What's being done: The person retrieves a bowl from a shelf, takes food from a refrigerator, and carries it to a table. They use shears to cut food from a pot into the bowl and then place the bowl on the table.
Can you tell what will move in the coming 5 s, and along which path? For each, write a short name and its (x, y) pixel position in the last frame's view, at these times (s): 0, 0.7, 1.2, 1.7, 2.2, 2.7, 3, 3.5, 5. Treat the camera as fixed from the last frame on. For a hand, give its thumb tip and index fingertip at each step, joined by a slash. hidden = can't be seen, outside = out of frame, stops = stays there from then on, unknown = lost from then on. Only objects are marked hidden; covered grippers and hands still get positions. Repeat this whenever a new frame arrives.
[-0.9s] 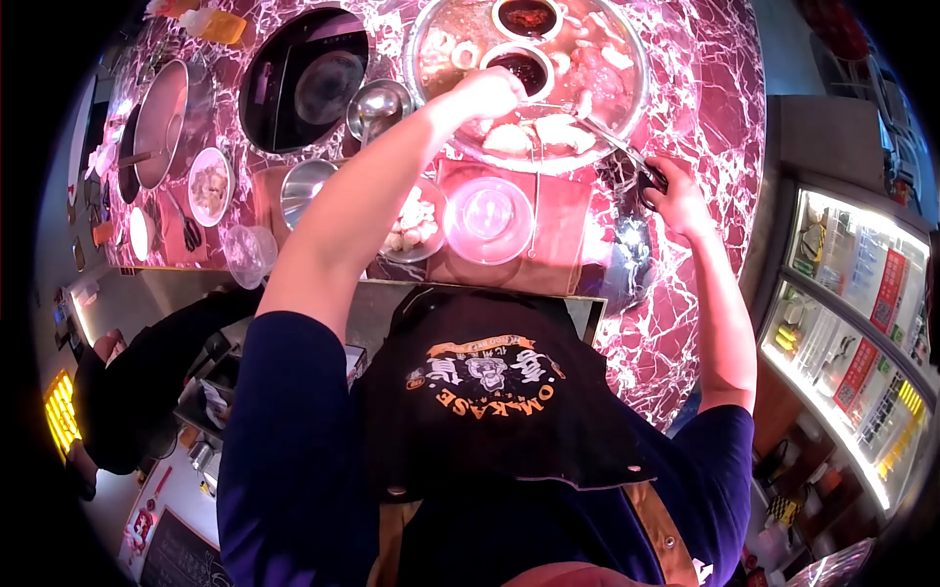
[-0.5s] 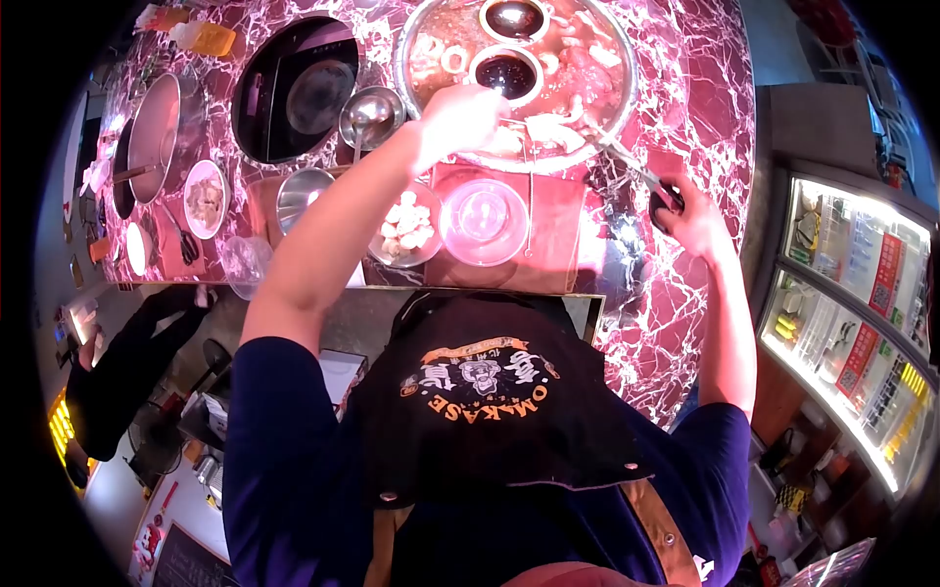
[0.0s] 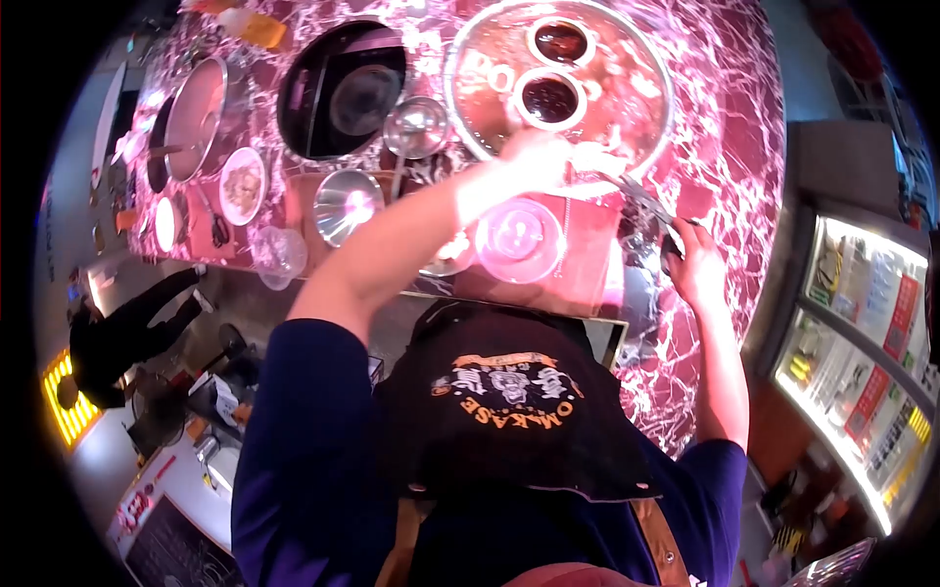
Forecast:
black-handled kitchen shears: (651, 207) (639, 196) (636, 191) (632, 194) (661, 217) (484, 253) (487, 266) (484, 265) (463, 240)
thin metal skewer: (585, 172) (572, 161) (574, 160) (570, 154) (537, 146) (393, 276) (389, 277) (393, 270) (397, 270)
left hand: (555, 165)/(564, 161) (550, 164)/(557, 162) (560, 162)/(564, 160) (548, 161)/(558, 162) (505, 162)/(516, 152) (375, 295)/(381, 285) (373, 298)/(378, 287) (379, 290)/(383, 279) (374, 282)/(382, 274)
right hand: (675, 254)/(680, 220) (643, 234)/(662, 205) (649, 231)/(656, 206) (641, 235)/(653, 210) (670, 265)/(680, 230) (524, 280)/(506, 241) (531, 298)/(509, 258) (526, 284)/(500, 255) (514, 254)/(467, 224)

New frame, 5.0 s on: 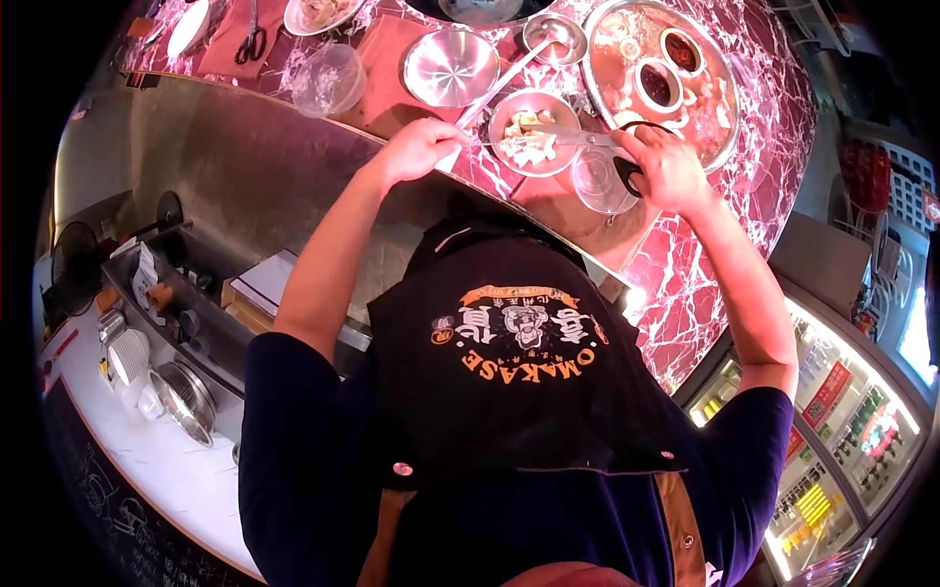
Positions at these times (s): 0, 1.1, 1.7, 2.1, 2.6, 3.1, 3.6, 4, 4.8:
black-handled kitchen shears: (599, 141) (590, 151) (595, 157) (700, 211) (713, 173) (717, 180) (701, 186) (737, 203) (613, 145)
thin metal skewer: (488, 144) (500, 143) (520, 135) (612, 110) (677, 99) (681, 117) (672, 140) (682, 119) (514, 126)
left hand: (455, 144)/(464, 142) (472, 160)/(482, 150) (486, 136)/(502, 127) (541, 95)/(550, 91) (664, 85)/(661, 86) (665, 114)/(663, 110) (665, 126)/(667, 123) (652, 110)/(667, 109) (478, 147)/(497, 132)
right hand: (638, 174)/(617, 130) (623, 185)/(615, 154) (633, 193)/(625, 161) (695, 231)/(707, 208) (715, 197)/(720, 185) (719, 209)/(728, 192) (707, 211)/(707, 197) (735, 248)/(748, 225) (640, 189)/(638, 152)

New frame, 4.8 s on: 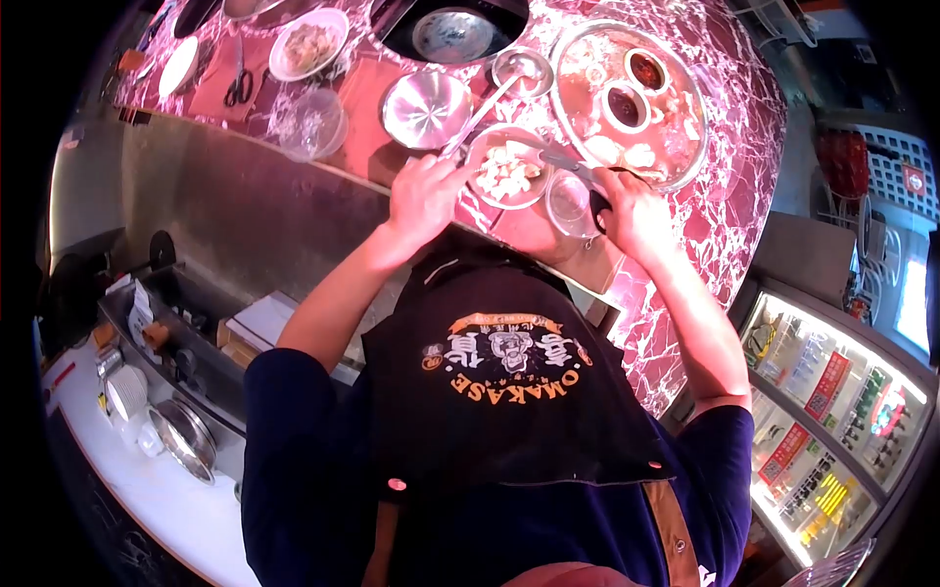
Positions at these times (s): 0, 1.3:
black-handled kitchen shears: (580, 172) (546, 190)
thin metal skewer: (486, 163) (471, 190)
left hand: (455, 185)/(471, 169) (451, 209)/(458, 196)
right hand: (610, 211)/(604, 176) (575, 224)/(571, 192)

